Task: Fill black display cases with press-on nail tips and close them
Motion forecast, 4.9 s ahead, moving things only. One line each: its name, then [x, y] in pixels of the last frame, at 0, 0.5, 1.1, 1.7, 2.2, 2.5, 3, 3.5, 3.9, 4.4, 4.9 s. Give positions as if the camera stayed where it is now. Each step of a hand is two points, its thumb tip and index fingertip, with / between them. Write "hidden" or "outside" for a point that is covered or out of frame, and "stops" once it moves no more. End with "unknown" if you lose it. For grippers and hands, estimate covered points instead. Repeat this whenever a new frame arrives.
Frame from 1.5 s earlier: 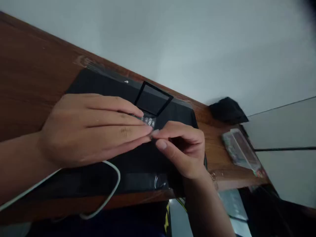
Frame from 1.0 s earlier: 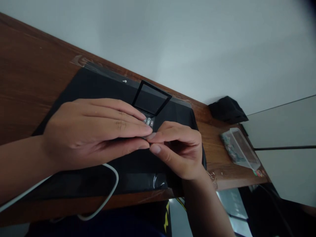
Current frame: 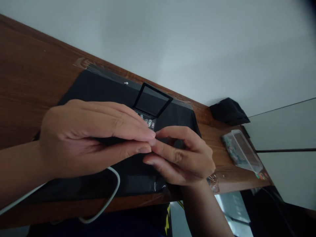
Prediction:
pale glittery nail tip: [152, 143] [152, 146] [152, 148] [147, 147] [148, 148] [150, 157] [154, 140] [154, 143] [155, 147] [156, 147] [158, 152]
left hand: [143, 137]/[165, 145] [153, 140]/[154, 147] [153, 143]/[155, 153] [148, 141]/[157, 151] [152, 140]/[153, 151] [153, 151]/[156, 160] [152, 138]/[163, 132] [153, 143]/[157, 147] [152, 143]/[161, 148] [154, 143]/[162, 150] [148, 151]/[159, 150]
right hand: [145, 155]/[145, 142] [141, 168]/[144, 143] [139, 172]/[142, 145] [137, 172]/[141, 146] [135, 177]/[147, 147] [140, 179]/[148, 168] [145, 147]/[148, 149] [146, 144]/[149, 151] [149, 144]/[148, 148] [151, 144]/[148, 149] [156, 146]/[151, 153]

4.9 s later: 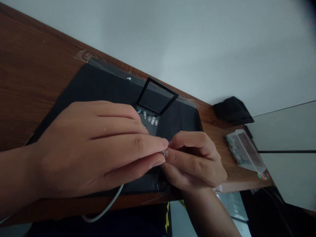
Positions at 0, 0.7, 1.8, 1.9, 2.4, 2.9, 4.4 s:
pale glittery nail tip: [164, 153] [163, 153] [161, 139] [161, 139] [162, 139] [154, 130] [151, 133]
left hand: [154, 152]/[166, 151] [157, 151]/[163, 163] [161, 145]/[155, 154] [160, 143]/[155, 153] [161, 141]/[158, 148] [143, 115]/[137, 120] [140, 121]/[132, 124]
right hand: [161, 147]/[156, 153] [157, 147]/[152, 158] [155, 140]/[162, 138] [153, 138]/[160, 136] [156, 138]/[155, 133] [155, 131]/[153, 122] [259, 145]/[269, 146]

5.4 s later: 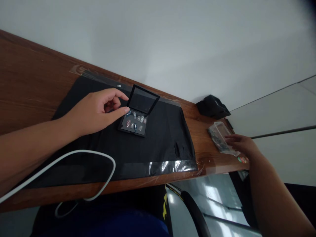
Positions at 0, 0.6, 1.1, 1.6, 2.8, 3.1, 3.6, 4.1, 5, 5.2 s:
shiny purple nail tip: hidden hidden [230, 130] [187, 123] [137, 125] [137, 126] [138, 126] [137, 125] [137, 127] [137, 130]
translucent gray nail tip: hidden hidden hidden hidden hidden hidden [141, 131] [159, 122] hidden hidden
left hand: [128, 108]/[125, 104] [130, 116]/[127, 118] [130, 118]/[127, 118] [131, 120]/[128, 120] [139, 129]/[131, 130] [140, 129]/[130, 131] [140, 127]/[130, 128] [135, 124]/[131, 124] [135, 121]/[131, 129] [136, 122]/[132, 131]
right hand: [227, 138]/[227, 138] [234, 136]/[240, 133] [232, 128]/[241, 124] [188, 121]/[193, 115] [138, 131]/[142, 113] [140, 132]/[144, 115] [142, 140]/[146, 117] [158, 126]/[164, 111] [142, 132]/[146, 121] [138, 137]/[140, 122]

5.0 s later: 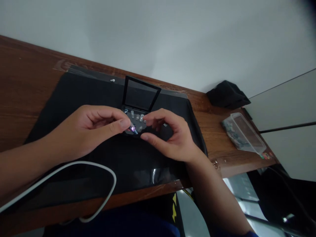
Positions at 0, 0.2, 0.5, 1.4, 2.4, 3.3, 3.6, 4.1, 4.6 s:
shiny purple nail tip: [134, 130] [134, 133] [134, 135] [134, 135] [131, 140] [148, 124] [145, 127] stops
left hand: [130, 123]/[128, 132] [131, 125]/[129, 135] [133, 129]/[133, 142] [133, 128]/[121, 144] [130, 139]/[125, 150] [130, 128]/[133, 125] [126, 120]/[126, 122] [119, 111]/[118, 115] [118, 110]/[117, 113]
right hand: [139, 137]/[143, 122] [133, 146]/[135, 125] [132, 144]/[132, 133] [133, 145]/[127, 129] [128, 155]/[126, 134] [143, 133]/[141, 119] [141, 133]/[142, 124] stops

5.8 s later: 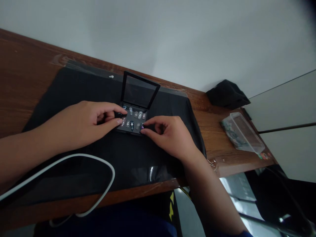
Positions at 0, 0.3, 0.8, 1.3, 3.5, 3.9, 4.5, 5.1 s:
black hinged display case: [136, 106] [136, 106] [136, 106] [136, 106] [136, 106] [131, 111] [132, 125] [127, 130]
right hand: [142, 130]/[142, 127] [142, 131]/[142, 127] [142, 131]/[140, 125] [145, 122]/[148, 119] [177, 89]/[177, 80] [146, 84]/[138, 85] [141, 99]/[136, 99] [135, 147]/[126, 134]

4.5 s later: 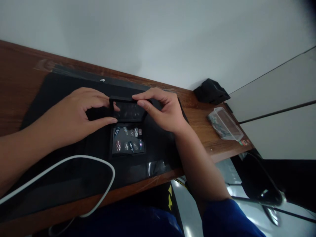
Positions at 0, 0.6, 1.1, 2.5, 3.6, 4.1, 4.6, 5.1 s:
black hinged display case: [128, 126] [123, 130] [123, 131] [130, 111] [127, 111] [128, 111] [124, 112] [120, 114]
shiny purple nail tip: [141, 145] hidden hidden [143, 122] [136, 122] [137, 123] hidden hidden
left hand: [117, 116]/[116, 111] [103, 120]/[110, 110] [106, 146]/[117, 111] [115, 127]/[119, 88] [116, 120]/[119, 108] [115, 114]/[120, 103] [113, 114]/[118, 89] [103, 111]/[110, 83]
right hand: [135, 101]/[130, 101] [133, 145]/[123, 135] [132, 146]/[125, 141] [120, 105]/[133, 94] [119, 105]/[132, 94] [121, 106]/[133, 94] [112, 110]/[129, 97] [111, 117]/[126, 103]

